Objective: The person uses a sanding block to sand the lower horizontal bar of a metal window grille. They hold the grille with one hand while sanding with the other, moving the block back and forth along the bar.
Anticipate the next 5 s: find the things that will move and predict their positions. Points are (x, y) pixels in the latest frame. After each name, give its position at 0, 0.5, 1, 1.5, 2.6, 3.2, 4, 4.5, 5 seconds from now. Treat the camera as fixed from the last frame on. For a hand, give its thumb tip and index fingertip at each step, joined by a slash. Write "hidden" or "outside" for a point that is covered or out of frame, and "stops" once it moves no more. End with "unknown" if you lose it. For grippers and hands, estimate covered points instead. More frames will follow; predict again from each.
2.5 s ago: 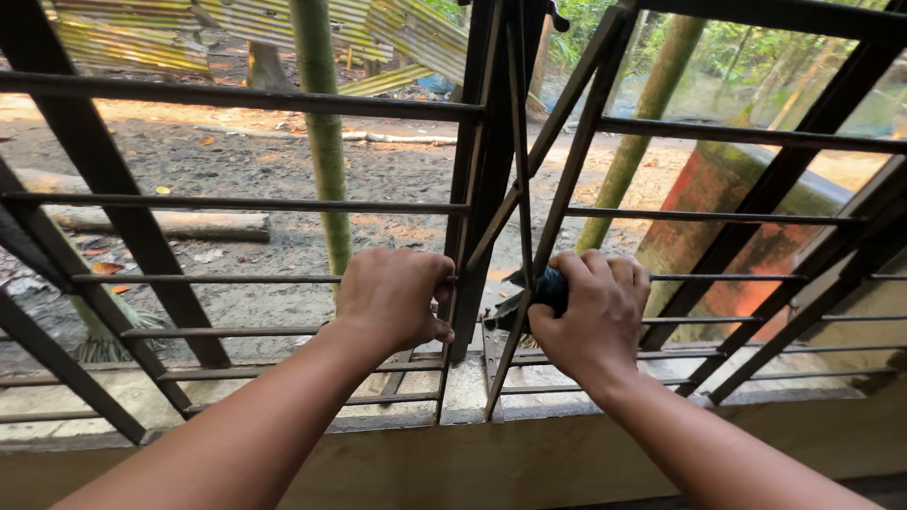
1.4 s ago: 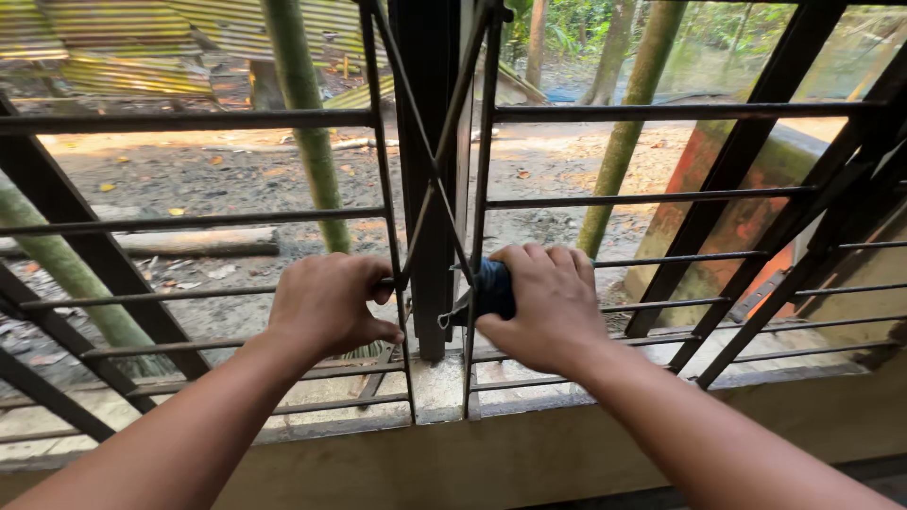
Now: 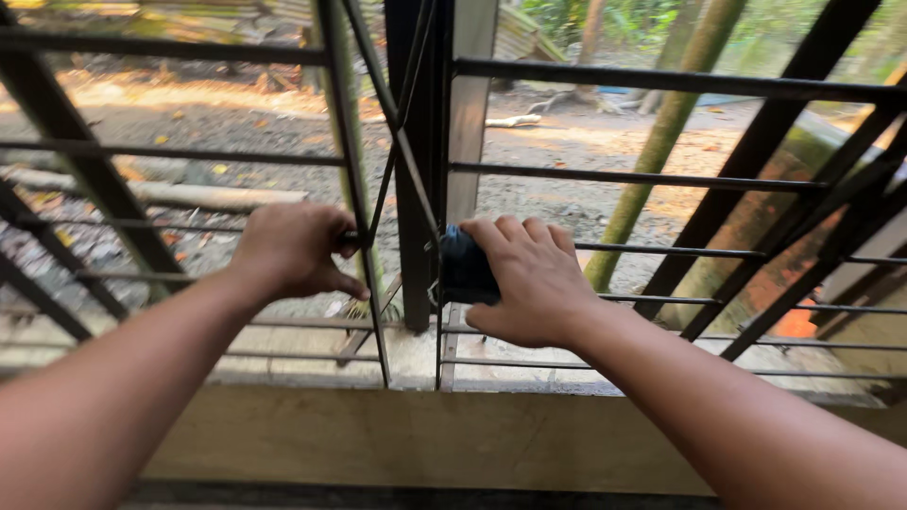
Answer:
dark blue folded sanding cloth: (469, 266) (649, 271) (517, 266) (558, 269) (573, 269) (577, 267) (648, 271) (478, 267) (553, 269)
right hand: (473, 311)/(464, 224) (663, 288)/(661, 242) (538, 284)/(537, 233) (577, 290)/(581, 244) (585, 289)/(586, 240) (570, 292)/(589, 235) (652, 291)/(665, 243) (480, 293)/(488, 233) (561, 294)/(565, 239)

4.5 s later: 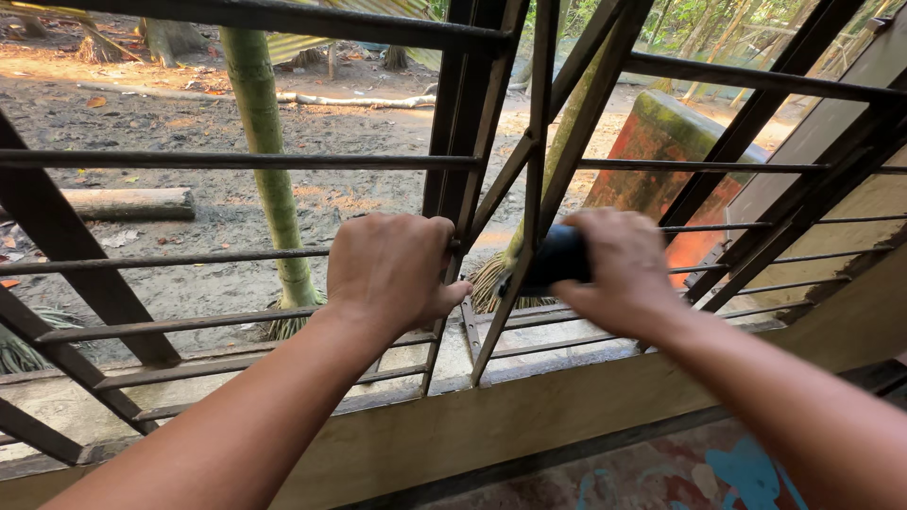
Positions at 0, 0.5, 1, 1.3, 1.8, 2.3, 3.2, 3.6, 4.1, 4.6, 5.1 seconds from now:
dark blue folded sanding cloth: (560, 259) (620, 255) (676, 248) (665, 251) (589, 256) (706, 251) (672, 248) (574, 262) (692, 248) (545, 270) (697, 251)
left hand: (469, 293)/(422, 278) (472, 293)/(432, 272) (468, 287)/(429, 275) (473, 275)/(425, 281) (470, 260)/(425, 269) (462, 266)/(414, 255) (477, 270)/(426, 254) (473, 279)/(420, 271) (469, 318)/(414, 279) (468, 331)/(403, 293) (462, 325)/(398, 297)
right hand: (565, 285)/(569, 225) (630, 276)/(631, 226) (681, 259)/(690, 224) (672, 259)/(684, 224) (603, 287)/(598, 223) (711, 266)/(718, 219) (671, 258)/(679, 218) (580, 308)/(576, 221) (696, 271)/(699, 222) (560, 314)/(555, 235) (721, 286)/(703, 224)

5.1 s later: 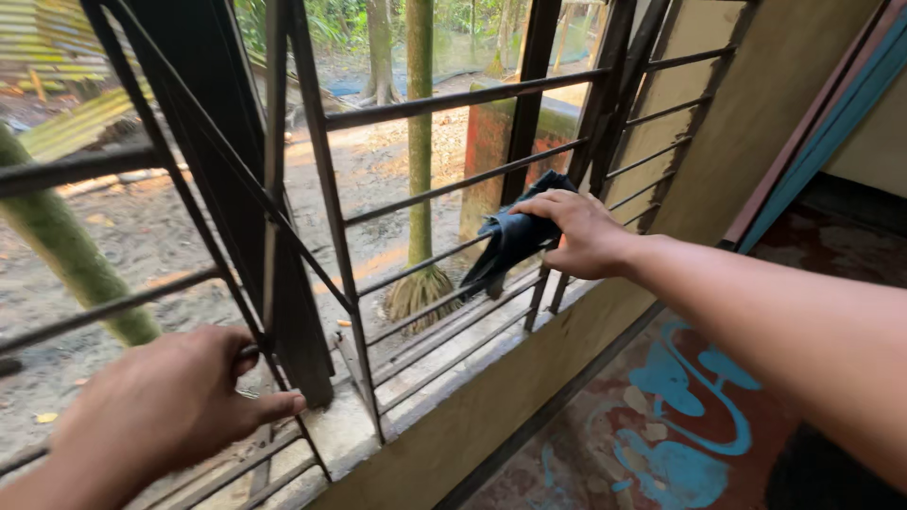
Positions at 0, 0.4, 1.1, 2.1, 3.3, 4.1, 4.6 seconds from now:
dark blue folded sanding cloth: (517, 237) (465, 260) (511, 237) (479, 262) (499, 259) (511, 245) (398, 306)
left hand: (306, 407)/(231, 407) (300, 395)/(244, 377) (311, 385)/(250, 384) (314, 387)/(246, 393) (312, 388)/(242, 380) (318, 385)/(261, 372) (314, 387)/(258, 383)
right hand: (546, 259)/(513, 212) (492, 287)/(462, 230) (530, 256)/(509, 209) (505, 284)/(478, 225) (487, 246)/(496, 225) (521, 245)/(516, 217) (422, 321)/(391, 278)

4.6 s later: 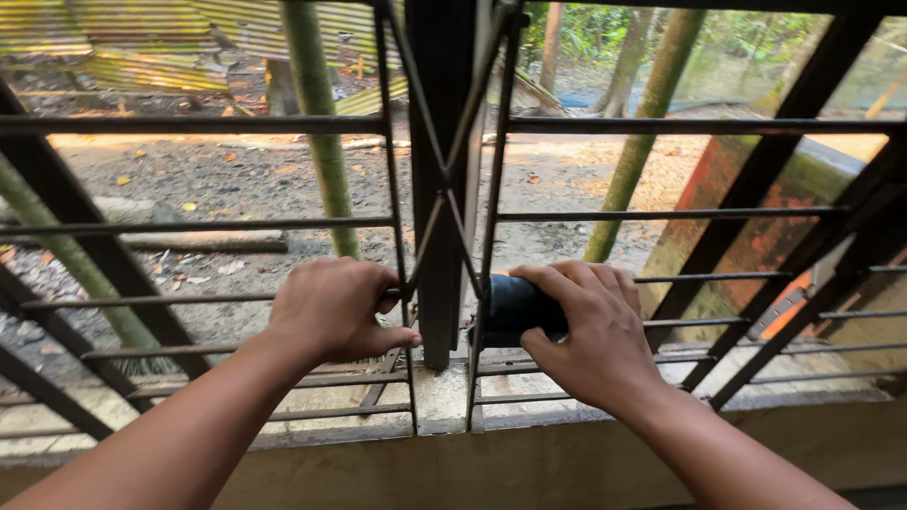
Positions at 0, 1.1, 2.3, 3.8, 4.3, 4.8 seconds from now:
dark blue folded sanding cloth: (517, 307) (543, 305) (652, 291) (641, 304) (504, 307) (673, 296)
left hand: (417, 343)/(380, 318) (413, 343)/(380, 311) (408, 341)/(375, 313) (415, 344)/(375, 311) (415, 348)/(358, 319) (413, 339)/(355, 310)
right hand: (535, 333)/(522, 278) (565, 311)/(564, 275) (670, 289)/(668, 254) (671, 297)/(656, 261) (517, 343)/(501, 253) (693, 278)/(684, 245)

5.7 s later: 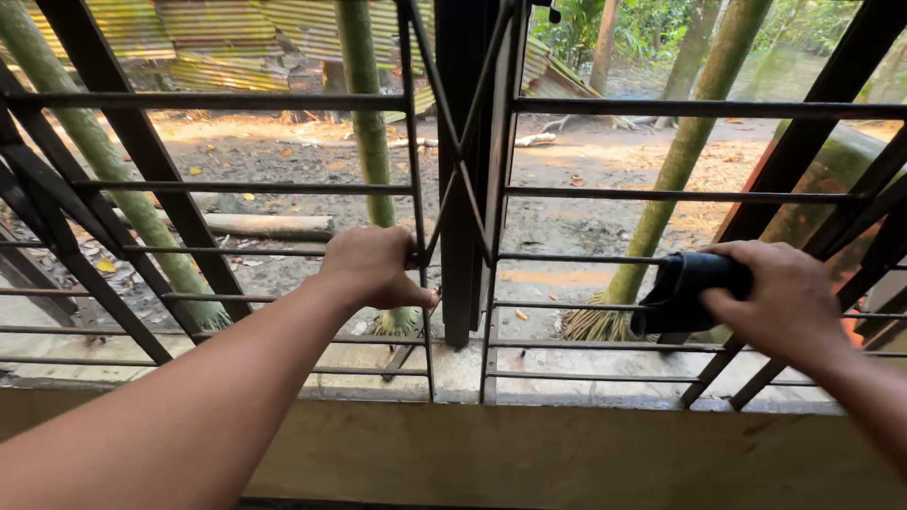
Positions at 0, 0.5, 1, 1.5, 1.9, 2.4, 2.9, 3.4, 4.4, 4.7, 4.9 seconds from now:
dark blue folded sanding cloth: (687, 290) (507, 280) (678, 290) (508, 279) (683, 292) (510, 274) (548, 286) (584, 331) (335, 457) (309, 408) (315, 396)
left hand: (433, 306)/(406, 272) (424, 299)/(403, 270) (416, 299)/(398, 275) (420, 300)/(404, 272) (423, 299)/(404, 272) (424, 303)/(399, 275) (427, 310)/(385, 284) (428, 304)/(399, 271) (325, 401)/(329, 400) (287, 372)/(293, 365) (282, 357)/(263, 344)
right hand: (705, 289)/(708, 248) (517, 298)/(515, 243) (712, 278)/(700, 250) (521, 277)/(511, 245) (709, 272)/(700, 245) (511, 312)/(510, 249) (610, 303)/(637, 276) (620, 313)/(607, 311) (359, 422)/(366, 410) (339, 397)/(354, 376) (354, 378)/(366, 354)

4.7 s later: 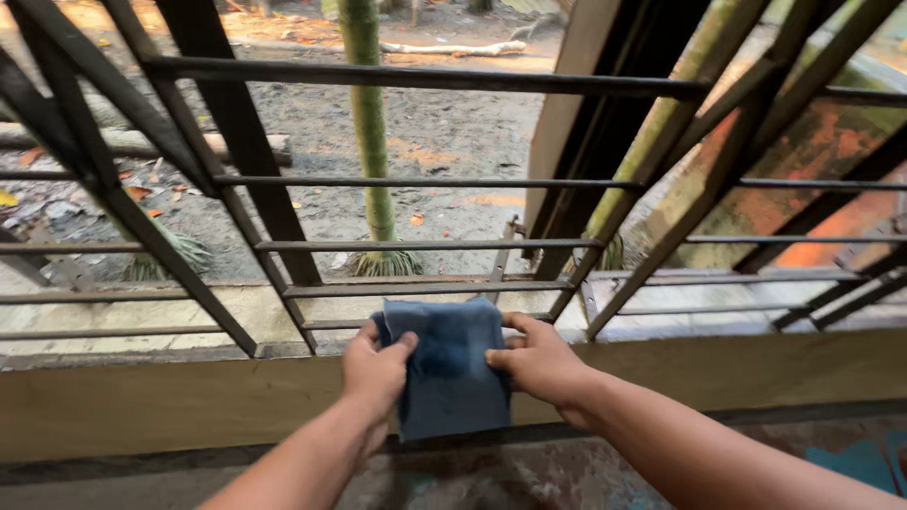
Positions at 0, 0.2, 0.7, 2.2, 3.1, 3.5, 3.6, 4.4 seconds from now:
dark blue folded sanding cloth: (448, 366) (442, 352) (473, 332) (501, 341) (372, 336) (458, 336) (480, 339) (362, 341)
left hand: (416, 329)/(415, 321) (401, 312)/(366, 298) (476, 366)/(472, 303) (556, 389)/(524, 311) (420, 376)/(410, 310) (519, 385)/(499, 306) (550, 395)/(530, 311) (409, 374)/(404, 312)
right hand: (487, 353)/(485, 329) (487, 331)/(482, 304) (650, 314)/(685, 274) (672, 261)/(699, 271) (679, 252)/(722, 267) (680, 270)/(710, 271) (681, 271)/(704, 260) (680, 262)/(716, 269)

